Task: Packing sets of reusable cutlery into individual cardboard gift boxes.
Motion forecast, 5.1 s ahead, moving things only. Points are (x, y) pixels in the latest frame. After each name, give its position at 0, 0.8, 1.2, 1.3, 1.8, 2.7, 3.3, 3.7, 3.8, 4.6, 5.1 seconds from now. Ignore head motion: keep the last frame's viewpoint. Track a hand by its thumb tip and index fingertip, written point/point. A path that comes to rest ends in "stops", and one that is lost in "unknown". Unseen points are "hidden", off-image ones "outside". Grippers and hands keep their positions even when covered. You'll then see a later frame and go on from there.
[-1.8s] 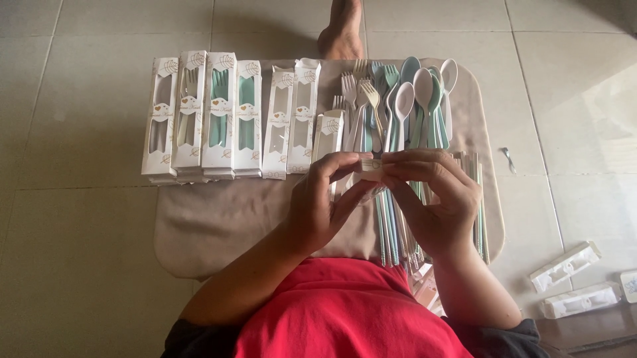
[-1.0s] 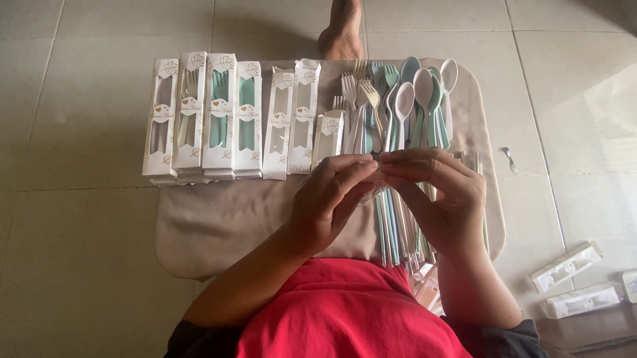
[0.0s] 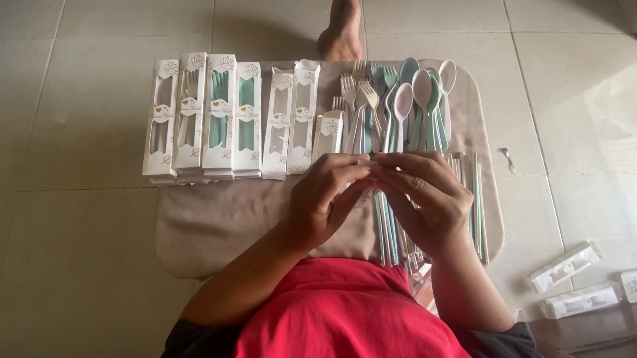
white gift box with blue cutlery: (367, 172) (371, 175) (370, 179) (372, 180) (293, 147) (247, 110) stops
white windowed gift box for pink cutlery: (326, 148) (326, 148) (326, 148) (326, 148) (326, 148) (326, 148) (326, 148) (339, 160) (355, 166) (375, 181) (380, 189)
left hand: (368, 186)/(372, 170) (368, 192)/(373, 173) (365, 191)/(363, 164) (367, 193)/(362, 162) (266, 154)/(228, 117) (121, 124)/(150, 110) (281, 214)/(280, 189) (347, 240)/(350, 209) (358, 246)/(365, 216) (372, 206)/(376, 159) (388, 211)/(373, 162)
right hand: (380, 176)/(377, 176) (381, 182)/(379, 181) (377, 185)/(378, 177) (386, 189)/(393, 174) (321, 171)/(313, 134) (255, 139)/(262, 114) (346, 194)/(335, 174) (347, 234)/(347, 189) (370, 223)/(370, 189) (412, 208)/(432, 157) (415, 181)/(406, 166)

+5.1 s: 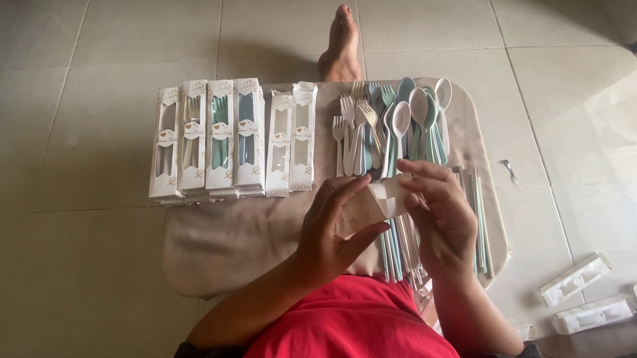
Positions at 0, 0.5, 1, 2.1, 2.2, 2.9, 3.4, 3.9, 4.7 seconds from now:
left hand: (385, 225)/(368, 177) (393, 228)/(382, 195) (390, 224)/(367, 190) (391, 221)/(361, 184) (391, 222)/(361, 182) (388, 223)/(358, 178) (386, 223)/(356, 178) (387, 227)/(359, 184) (385, 227)/(358, 186)
right hand: (410, 195)/(400, 181) (390, 205)/(407, 162) (383, 204)/(392, 193) (391, 214)/(392, 207) (388, 216)/(392, 208) (391, 209)/(390, 205) (391, 215)/(382, 207) (392, 216)/(382, 217) (388, 215)/(380, 217)

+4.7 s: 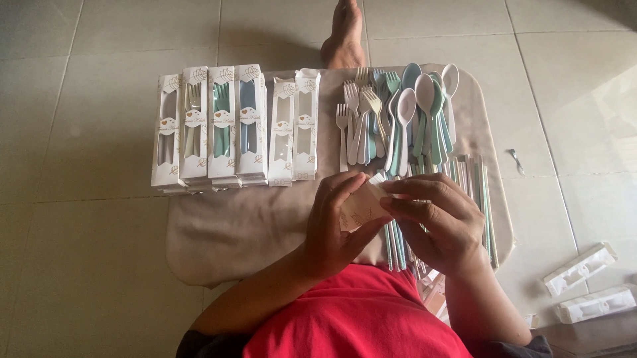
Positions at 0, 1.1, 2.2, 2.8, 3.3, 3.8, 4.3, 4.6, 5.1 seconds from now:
white windowed gift box for pink cutlery: (364, 204) (367, 204) (325, 178) (336, 162) (340, 165) (353, 174) (357, 179) (358, 179) (352, 175)
pale pink spoon: (450, 102) (450, 102) (450, 102) (450, 102) (450, 102) (495, 75) (429, 146) hidden (363, 158)
left hand: (388, 218)/(361, 175) (390, 214)/(364, 166) (318, 163)/(346, 174) (337, 180)/(329, 150) (343, 175)/(320, 134) (345, 180)/(348, 155) (353, 195)/(350, 166) stops
right hand: (391, 206)/(384, 207) (380, 212)/(379, 183) (353, 243)/(347, 238) (483, 91)/(478, 75) (455, 71)/(454, 57) (541, 30)/(570, 18) (478, 115)/(515, 115) (483, 133)/(542, 125) (372, 152)/(363, 146)

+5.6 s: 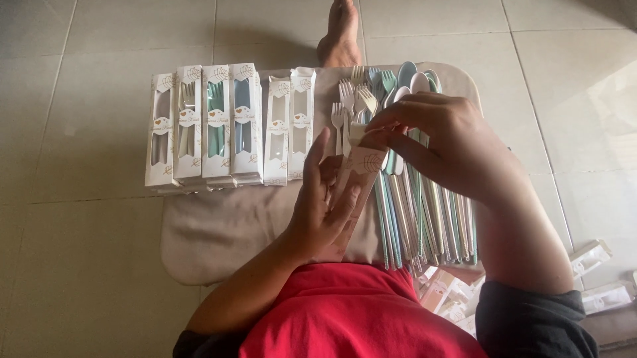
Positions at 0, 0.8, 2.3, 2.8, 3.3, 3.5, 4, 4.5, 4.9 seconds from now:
white windowed gift box for pink cutlery: (353, 191) (344, 224) (331, 222) stops
pale pink spoon: (359, 176) (351, 199) (334, 205) (333, 205) (334, 207) (334, 205) (331, 201) (336, 209) (332, 212)
pale pink fork: (349, 109) hidden (352, 120) (367, 87) (358, 122) (360, 133) (425, 131) (374, 128) (361, 204)
left hand: (355, 188)/(329, 138) (354, 204)/(357, 175) (338, 199)/(345, 182) (338, 198)/(345, 181) (338, 201)/(345, 177) (337, 201)/(335, 168) (327, 195)/(336, 175) (331, 198)/(345, 182) (331, 195)/(343, 180)
right hand: (376, 138)/(369, 128) (377, 150)/(375, 137) (358, 78)/(354, 73) (391, 44)/(383, 34) (368, 82)/(359, 80) (385, 96)/(375, 84) (454, 103)/(458, 96) (407, 93)/(407, 84) (352, 156)/(344, 150)

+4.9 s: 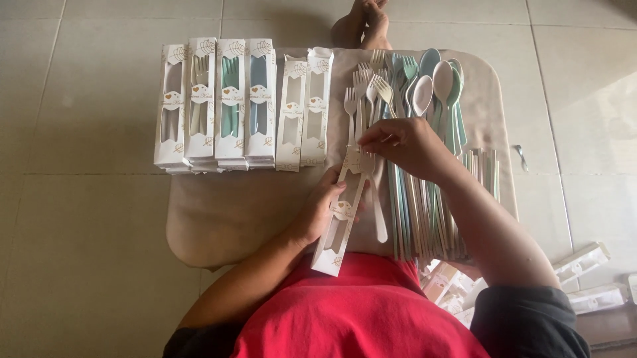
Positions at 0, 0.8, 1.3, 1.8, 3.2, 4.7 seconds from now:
pale pink fork: (376, 194) (395, 104) (390, 111) (389, 105) (380, 120) (377, 130)
right hand: (370, 144)/(362, 137) (434, 64)/(431, 56) (422, 71)/(419, 65) (425, 64)/(420, 59) (393, 81)/(391, 76) (392, 95)/(390, 87)

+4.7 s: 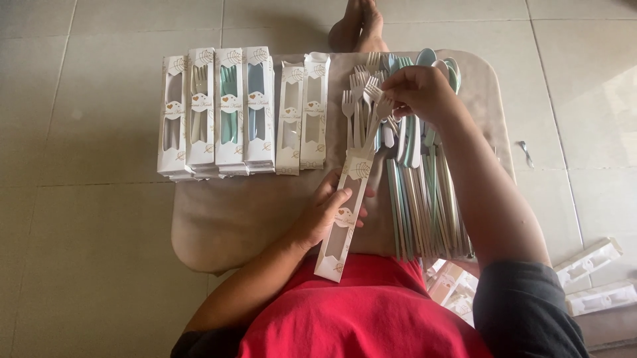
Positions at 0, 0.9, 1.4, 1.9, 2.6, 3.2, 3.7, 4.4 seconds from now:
white windowed gift box for pink cutlery: (343, 216) (346, 216) (345, 217) (344, 219) (345, 222) (355, 218) (359, 223) (382, 167)
pale pink spoon: (346, 204) (349, 204) (348, 206) (347, 209) (348, 211) (360, 206) (365, 212) hidden
pale pink fork: (373, 130) (375, 130) (373, 137) (371, 142) (369, 146) (402, 141) (397, 157) (401, 144)
left hand: (350, 190)/(358, 177) (355, 184)/(364, 176) (352, 186)/(358, 176) (355, 194)/(358, 175) (356, 193)/(359, 182) (360, 172)/(377, 188) (372, 190)/(378, 204) (387, 181)/(384, 152)
right hand: (387, 95)/(384, 88) (385, 98)/(383, 84) (378, 109)/(373, 98) (377, 108)/(371, 97) (368, 114)/(361, 105) (420, 116)/(422, 90) (411, 133)/(405, 114) (406, 153)/(419, 133)

